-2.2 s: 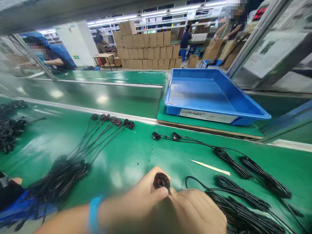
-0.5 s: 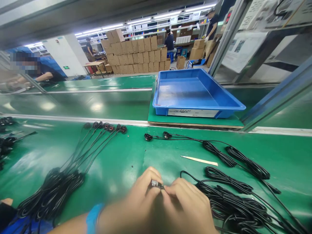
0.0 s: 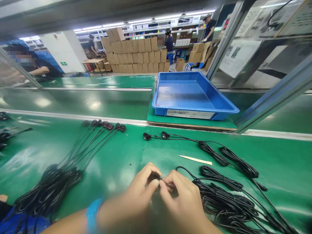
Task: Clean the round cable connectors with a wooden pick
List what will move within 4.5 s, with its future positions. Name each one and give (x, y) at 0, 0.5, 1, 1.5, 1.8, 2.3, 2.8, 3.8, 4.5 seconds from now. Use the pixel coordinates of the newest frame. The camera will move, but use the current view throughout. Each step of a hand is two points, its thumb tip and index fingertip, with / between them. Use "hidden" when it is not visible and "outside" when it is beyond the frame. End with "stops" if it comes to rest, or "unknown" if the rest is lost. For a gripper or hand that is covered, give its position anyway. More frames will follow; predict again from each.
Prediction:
round black connector with cable: (155, 177) (154, 165) (156, 167) (158, 172) (157, 176) (156, 173) stops
flat wooden pick: (196, 160) (190, 158) (184, 167) (175, 173) (167, 181) (177, 180) (157, 178) (171, 179) (176, 173)
left hand: (160, 180)/(162, 178) (159, 173)/(159, 155) (162, 177)/(160, 159) (166, 186)/(164, 167) (167, 194)/(168, 178) (163, 186)/(165, 166) (163, 182)/(163, 165) (162, 181)/(162, 163) (164, 183)/(160, 165)
right hand: (163, 181)/(166, 189) (197, 159)/(197, 162) (183, 167)/(187, 165) (171, 174)/(167, 172) (167, 178)/(156, 181) (168, 179)/(165, 177) (161, 184)/(155, 181) (162, 176)/(155, 170) (168, 171)/(164, 171)

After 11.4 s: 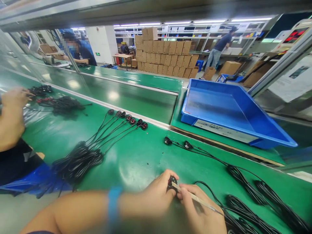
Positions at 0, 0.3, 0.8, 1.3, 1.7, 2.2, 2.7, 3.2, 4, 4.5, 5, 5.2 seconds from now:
flat wooden pick: (197, 199) (197, 195) (198, 206) (197, 196) (197, 199) (199, 199) (187, 201) (192, 195) (202, 199) (197, 194) (196, 193) (203, 194)
left hand: (175, 193)/(179, 181) (174, 194)/(179, 183) (176, 193)/(180, 182) (175, 195)/(180, 185) (180, 196)/(181, 186) (181, 197)/(182, 187) (174, 197)/(181, 188) (181, 197)/(181, 186) (183, 197)/(180, 181) (179, 199)/(180, 183) (181, 202)/(183, 187) (182, 202)/(184, 187)
right hand: (184, 191)/(180, 189) (184, 187)/(179, 188) (188, 197)/(181, 193) (182, 188)/(178, 189) (186, 194)/(179, 191) (187, 195)/(181, 192) (179, 199)/(174, 194) (184, 190)/(178, 190) (191, 193)/(186, 191) (186, 189)/(181, 188) (186, 189)/(180, 190) (189, 188)/(184, 189)

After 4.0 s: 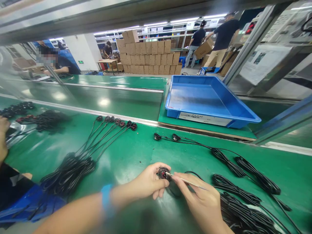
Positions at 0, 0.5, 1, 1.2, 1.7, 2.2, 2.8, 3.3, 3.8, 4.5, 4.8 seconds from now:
round black connector with cable: (164, 174) (164, 176) (164, 178) (166, 179) (165, 180) (167, 181) (165, 184) (166, 182) (163, 176) (167, 175) (166, 174)
flat wooden pick: (187, 182) (181, 178) (180, 177) (186, 177) (178, 176) (182, 176) (173, 175) (187, 186) (181, 184) (203, 171) (196, 168)
left hand: (173, 185)/(171, 171) (170, 187)/(171, 173) (172, 189)/(174, 176) (172, 189)/(175, 176) (172, 193)/(175, 181) (170, 192)/(177, 182) (170, 200)/(175, 191) (174, 197)/(176, 181) (177, 197)/(176, 178) (176, 191)/(173, 165) (174, 198)/(169, 167)
right hand: (177, 179)/(173, 178) (174, 177)/(170, 177) (173, 176)/(169, 178) (175, 174)/(172, 176) (172, 177)/(168, 180) (174, 177)/(171, 181) (166, 180)/(165, 185) (177, 181)/(171, 183) (177, 181)/(174, 184) (194, 173)/(189, 180) (189, 174)/(182, 178)

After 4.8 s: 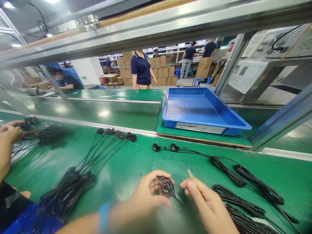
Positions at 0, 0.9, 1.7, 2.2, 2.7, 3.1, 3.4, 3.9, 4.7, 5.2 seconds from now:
round black connector with cable: (166, 187) (162, 196) (168, 185) (149, 216) (149, 216) (149, 216) (149, 216) (149, 216) hidden hidden
flat wooden pick: (192, 177) hidden hidden (174, 195) (226, 170) (227, 172) (192, 163) (195, 164) stops
round black connector with cable: (156, 148) (156, 148) (156, 148) (156, 148) (156, 153) (152, 162) (152, 188) (163, 174) (172, 185) (172, 192)
left hand: (175, 212)/(169, 178) (168, 196)/(174, 201) (175, 201)/(170, 178) (150, 159)/(154, 146) (157, 157)/(159, 153) (151, 171)/(155, 165) (148, 202)/(157, 191) (157, 182)/(163, 172) (173, 199)/(176, 176) (175, 198)/(184, 187)
right hand: (187, 184)/(182, 190) (181, 205)/(173, 205) unknown

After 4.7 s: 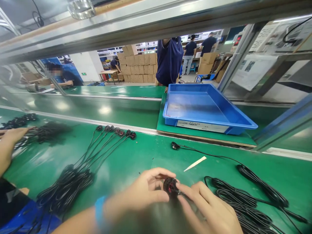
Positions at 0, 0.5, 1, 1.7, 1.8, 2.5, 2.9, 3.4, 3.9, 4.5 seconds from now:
round black connector with cable: (171, 187) (171, 194) (171, 188) (168, 186) (167, 185) (166, 185) (167, 186) (167, 185) (171, 188) (167, 183)
left hand: (172, 202)/(176, 176) (174, 201)/(184, 189) (177, 202)/(182, 182) (166, 177)/(176, 177) (165, 177)/(175, 175) (165, 177)/(174, 174) (166, 181)/(175, 177) (165, 176)/(175, 175) (171, 181)/(177, 180) (168, 177)/(174, 175)
right hand: (184, 199)/(176, 185) (181, 204)/(173, 195) (175, 195)/(176, 192) (185, 194)/(182, 189) (184, 194)/(181, 190) (187, 200)/(181, 190) (185, 195)/(182, 198) (183, 201)/(184, 207) (179, 200)/(185, 212) (182, 198)/(181, 197)

